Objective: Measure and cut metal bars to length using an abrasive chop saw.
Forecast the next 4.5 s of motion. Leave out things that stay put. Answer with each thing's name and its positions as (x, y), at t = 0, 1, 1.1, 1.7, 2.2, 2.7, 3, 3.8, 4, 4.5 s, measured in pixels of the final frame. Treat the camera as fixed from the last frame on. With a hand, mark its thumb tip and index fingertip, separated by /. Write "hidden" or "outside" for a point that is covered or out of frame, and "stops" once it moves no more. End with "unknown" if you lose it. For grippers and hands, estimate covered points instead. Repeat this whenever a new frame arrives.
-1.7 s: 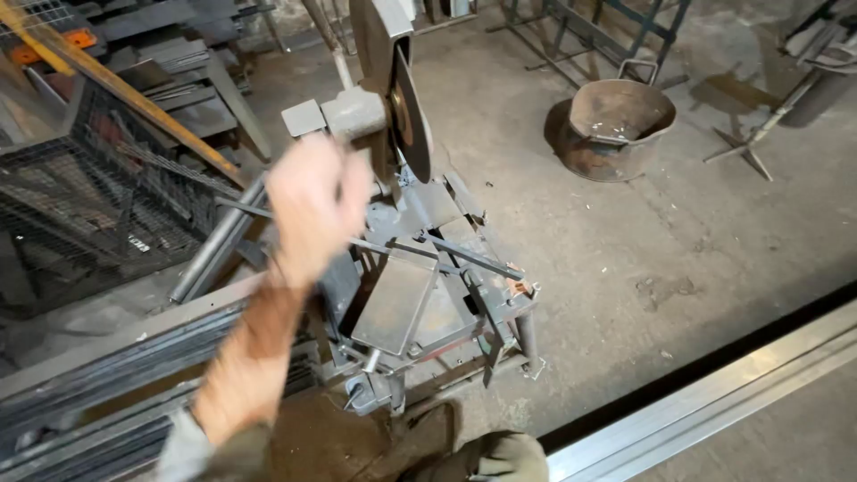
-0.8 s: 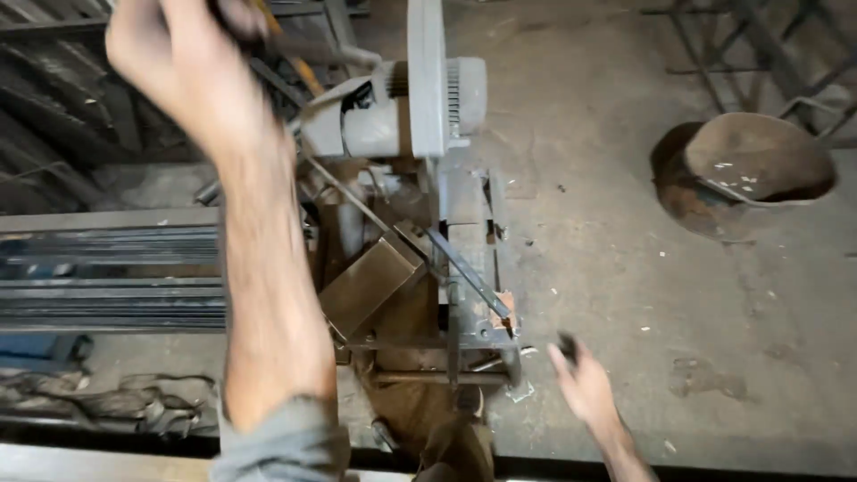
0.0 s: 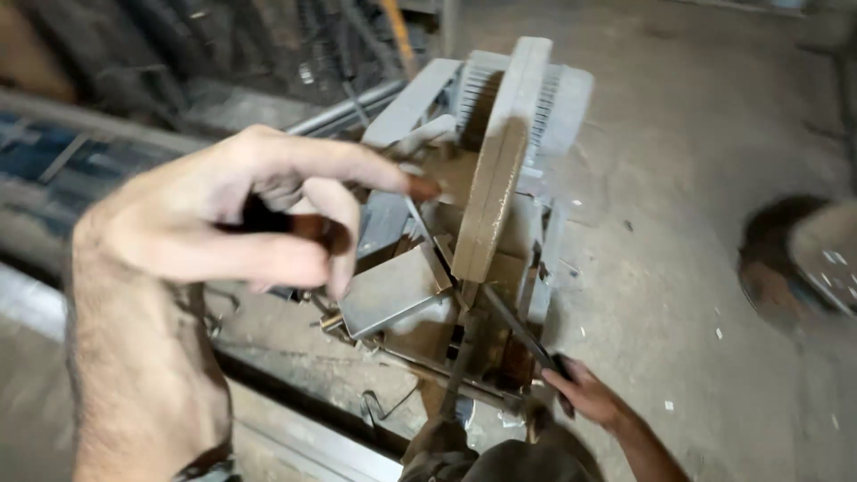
grey chop saw head with lever handle: (502, 158) (544, 180) (540, 181) (539, 190) (557, 192) stops
short dark metal bar: (526, 337) (530, 306) (527, 303) (533, 299) stops
left hand: (309, 234)/(392, 166) (320, 305)/(278, 314) (317, 307)/(276, 334) (325, 326)/(296, 353) (337, 328)/(312, 337) (354, 320)/(305, 349) (366, 319)/(314, 340) (352, 317)/(310, 337) stops
right hand: (544, 376)/(543, 379) (571, 337)/(557, 308) (571, 334)/(555, 304) (571, 329)/(555, 299) (565, 326)/(547, 297) stops

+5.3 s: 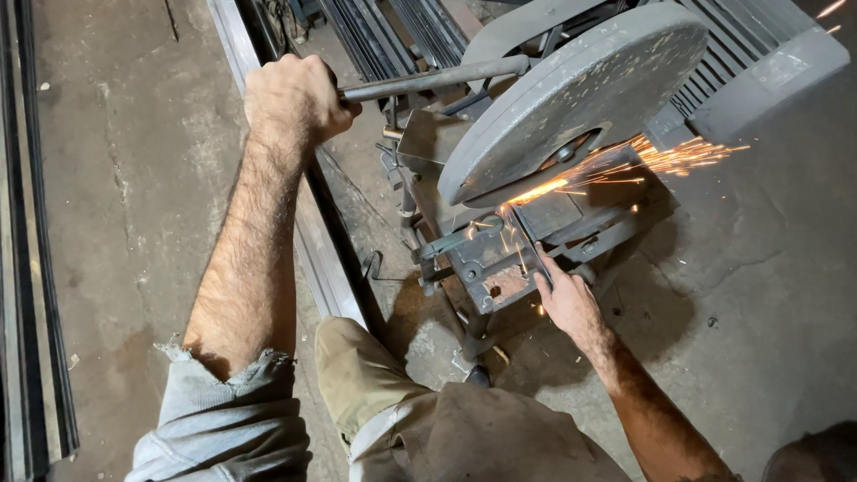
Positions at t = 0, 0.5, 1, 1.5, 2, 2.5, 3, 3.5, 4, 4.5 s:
right hand: (536, 276)/(542, 245) (537, 274)/(542, 242) (537, 274)/(541, 239) (539, 274)/(543, 239) (540, 275)/(543, 240) (544, 275)/(548, 239) (543, 273)/(547, 237) (550, 276)/(566, 265) (551, 271)/(575, 260) (561, 263)/(566, 263)

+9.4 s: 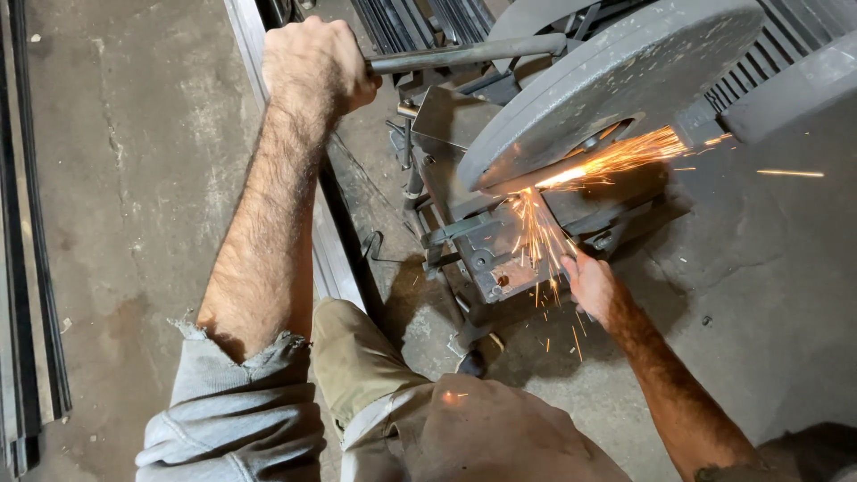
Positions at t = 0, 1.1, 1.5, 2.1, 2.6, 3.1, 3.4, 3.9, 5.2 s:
left hand: (362, 71)/(328, 70) (362, 72)/(332, 74) (371, 81)/(333, 69) (371, 75)/(331, 83) (373, 85)/(335, 81) (372, 86)/(334, 86) (371, 85)/(332, 81) (371, 87)/(332, 88) (373, 94)/(333, 89)

